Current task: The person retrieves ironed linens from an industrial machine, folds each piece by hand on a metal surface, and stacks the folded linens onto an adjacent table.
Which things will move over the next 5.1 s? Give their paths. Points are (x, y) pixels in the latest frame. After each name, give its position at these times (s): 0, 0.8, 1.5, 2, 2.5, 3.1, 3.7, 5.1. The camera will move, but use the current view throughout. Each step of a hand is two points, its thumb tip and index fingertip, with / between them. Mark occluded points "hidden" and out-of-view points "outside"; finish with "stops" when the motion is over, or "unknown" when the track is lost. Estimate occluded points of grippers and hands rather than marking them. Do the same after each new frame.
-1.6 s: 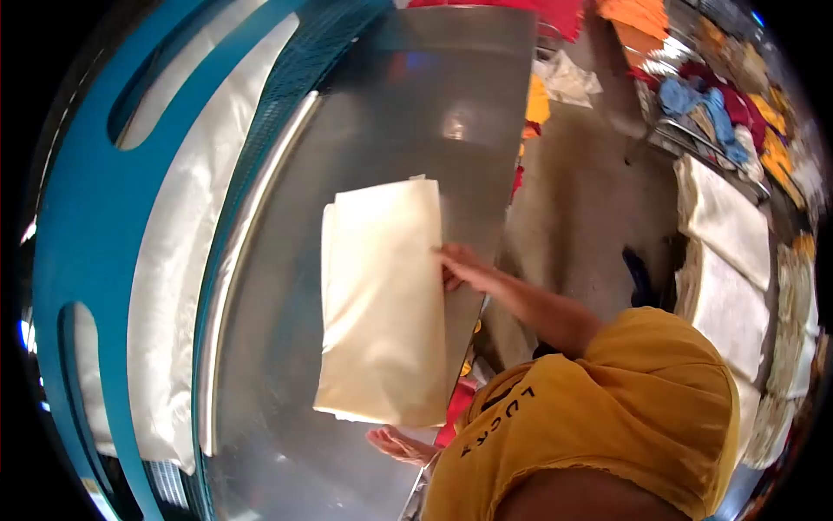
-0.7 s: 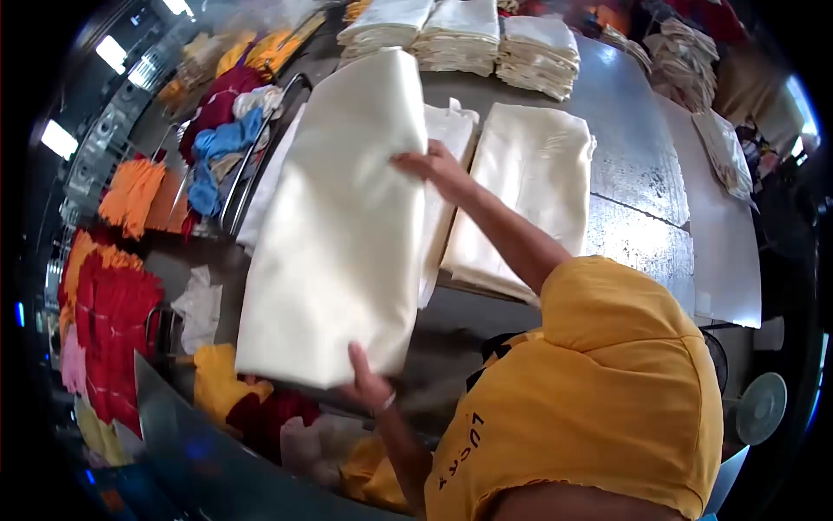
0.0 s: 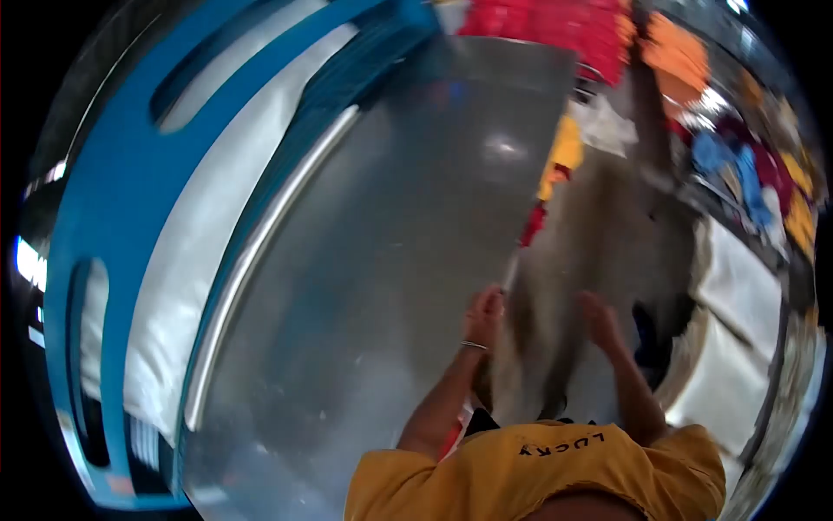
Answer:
small cream satin linen: (254, 254) (235, 270) (292, 318) (299, 331) (275, 382) (263, 357) (253, 417) (245, 500)
large cream satin linen: hidden hidden hidden hidden hidden hidden (194, 323) (228, 309)
left hand: (498, 302)/(494, 291) (245, 291)/(245, 292) (325, 470)/(322, 463) (334, 323)/(319, 319) (275, 481)/(274, 489) (348, 393)/(349, 392) (286, 468)/(285, 464) (322, 378)/(322, 373)
right hand: (589, 309)/(584, 300) (370, 287)/(371, 291) (421, 230)/(416, 229) (353, 291)/(348, 274) (391, 303)/(390, 293) (268, 396)/(257, 389) (239, 372)/(241, 371) (339, 298)/(344, 290)

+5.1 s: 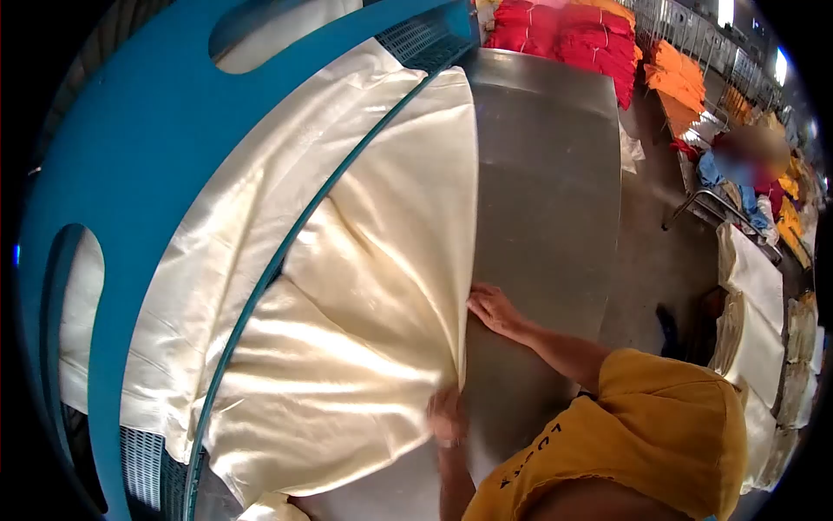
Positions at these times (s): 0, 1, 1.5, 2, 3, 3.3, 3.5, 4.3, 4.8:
large cream satin linen: (351, 313) (478, 272) (426, 328) (489, 285) (502, 306) (618, 269) (725, 234) (748, 270) (748, 270)
left hand: (448, 397)/(447, 390) (545, 317)/(528, 296) (327, 482)/(321, 492) (510, 354)/(496, 333) (529, 405)/(524, 400) (590, 342)/(578, 344) (702, 269)/(695, 254) (688, 266)/(686, 260) (485, 269)/(481, 267)
right hand: (472, 297)/(472, 289) (524, 154)/(518, 146) (558, 273)/(553, 265) (600, 241)/(591, 241) (528, 269)/(519, 268) (667, 257)/(657, 253) (764, 231)/(759, 233) (746, 279)/(748, 278) (565, 240)/(559, 234)

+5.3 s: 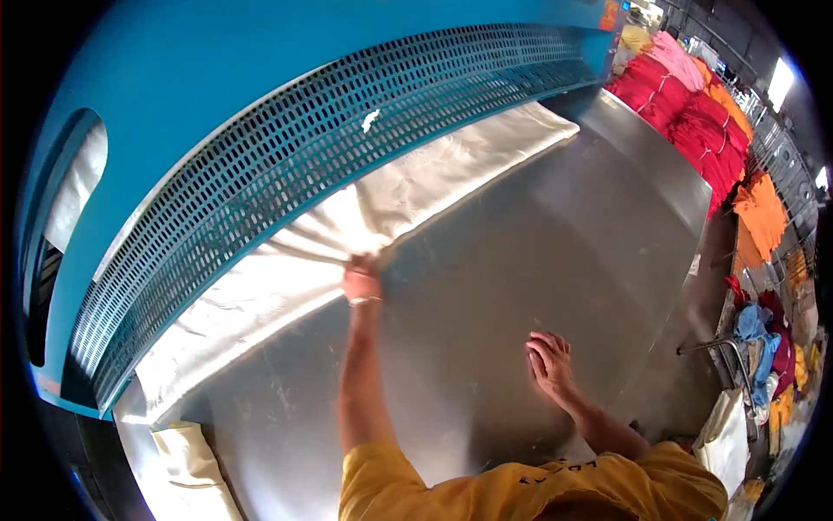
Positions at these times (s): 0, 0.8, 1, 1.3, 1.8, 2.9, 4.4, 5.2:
embroidered cream linen: (341, 228) (531, 356) (518, 338) (525, 346) (469, 352) (511, 390) (511, 390) hidden
embroidered cream linen: hidden hidden hidden hidden hidden (399, 130) (399, 130) (287, 251)
left hand: (371, 267)/(369, 265) (476, 457)/(476, 444) (571, 416)/(576, 400) (445, 355)/(432, 349) (293, 418)/(284, 416) (450, 503)/(441, 496) (665, 516)/(671, 506) (298, 279)/(294, 266)
right hand: (534, 352)/(534, 343) (689, 282)/(683, 273) (665, 247)/(664, 238) (538, 395)/(532, 382) (625, 337)/(634, 321) (589, 368)/(576, 362) (684, 514)/(686, 512) (516, 382)/(510, 382)

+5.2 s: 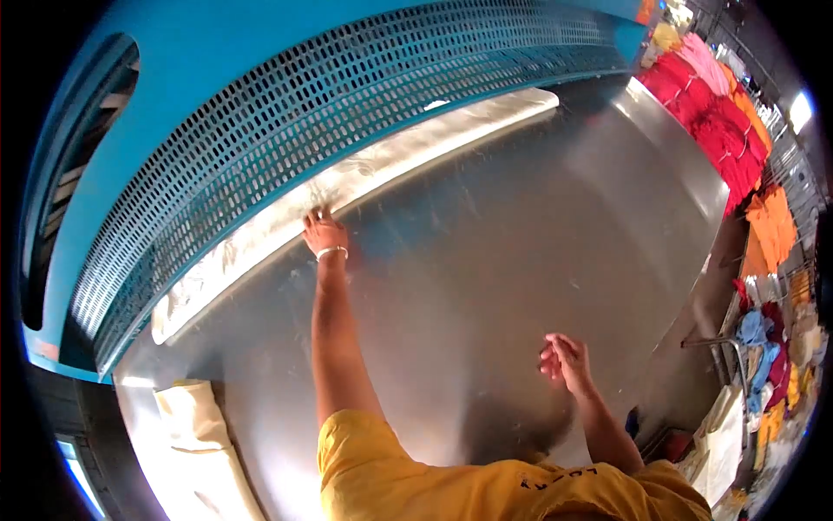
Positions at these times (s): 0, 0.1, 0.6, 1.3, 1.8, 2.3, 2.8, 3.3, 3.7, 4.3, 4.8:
embroidered cream linen: (336, 186) (329, 189) (455, 339) (530, 344) (495, 383) (545, 358) (496, 403) (267, 520) (208, 488) (222, 484) (222, 484)
plain cream linen: hidden hidden hidden hidden hidden hidden (336, 174) (336, 174) (336, 174) (336, 174) (399, 147)
left hand: (334, 224)/(330, 210) (334, 216)/(328, 204) (420, 435)/(425, 427) (568, 409)/(562, 385) (326, 418)/(286, 425) (532, 402)/(519, 389) (457, 473)/(437, 467) outside outside (258, 485)/(239, 483) (380, 175)/(377, 170)
right hand: (558, 339)/(549, 339) (556, 337)/(548, 338) (556, 326)/(540, 329) (672, 269)/(669, 252) (572, 369)/(572, 356) (616, 327)/(611, 323) (569, 322)/(558, 317) (242, 445)/(242, 432) (212, 445)/(220, 445) (405, 301)/(403, 294) (553, 254)/(553, 245)

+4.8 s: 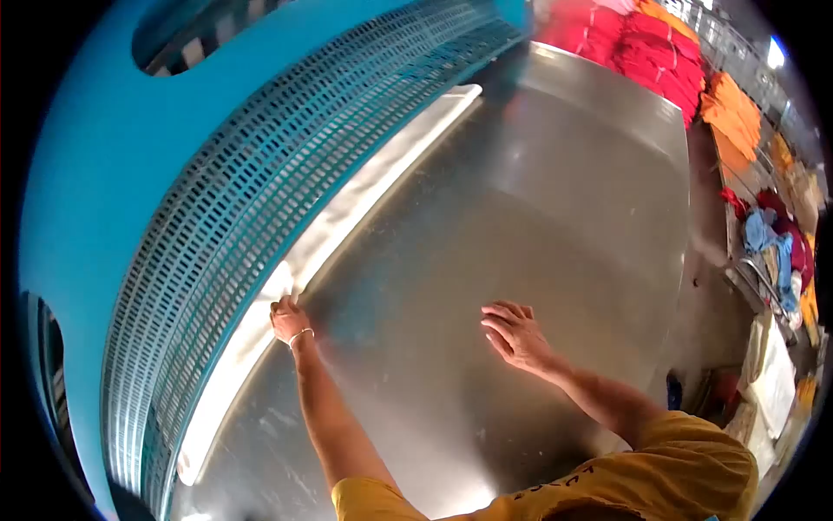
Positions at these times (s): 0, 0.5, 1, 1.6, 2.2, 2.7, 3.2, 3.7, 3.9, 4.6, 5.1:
plain cream linen: (306, 254) (281, 296) (337, 328) (448, 438) (394, 461) (420, 465) (393, 488) outside outside outside outside
cream linen with red mark: hidden hidden hidden hidden (264, 294) (264, 294) (264, 294) (264, 294) (264, 294) (264, 294) (287, 334)
left hand: (292, 302)/(288, 298) (309, 351)/(299, 337) (395, 420)/(396, 416) outside (300, 520)/(295, 517) (466, 515)/(443, 504) outside outside outside (267, 495)/(261, 487) (284, 408)/(285, 405)
right hand: (492, 331)/(487, 322) (492, 343)/(487, 332) (495, 331)/(496, 319) (676, 266)/(662, 260) (507, 463)/(499, 462) (542, 424)/(533, 418) (476, 431)/(468, 416) outside outside (417, 418)/(410, 408) (427, 412)/(422, 402)

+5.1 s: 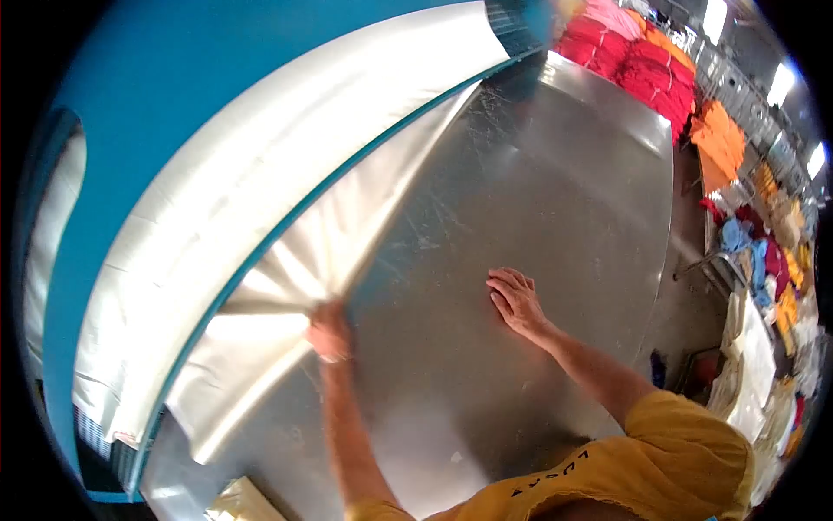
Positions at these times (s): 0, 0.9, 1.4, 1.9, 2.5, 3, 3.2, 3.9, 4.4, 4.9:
cream linen with red mark: (312, 267) (455, 321) (394, 326) (428, 299) (412, 381) (384, 441) outside outside (349, 496) (561, 386)
left hand: (337, 306)/(336, 305) (536, 432)/(521, 417) (324, 463)/(312, 471) (427, 392)/(422, 374) (490, 493)/(480, 490) outside outside outside outside (612, 478)/(599, 468)
right hand: (496, 294)/(493, 284) (634, 194)/(632, 189) (544, 354)/(537, 342) (590, 301)/(584, 299) (537, 304)/(520, 305) (325, 468)/(313, 458) outside outside/(251, 520) (406, 506)/(398, 484) (725, 423)/(721, 412)

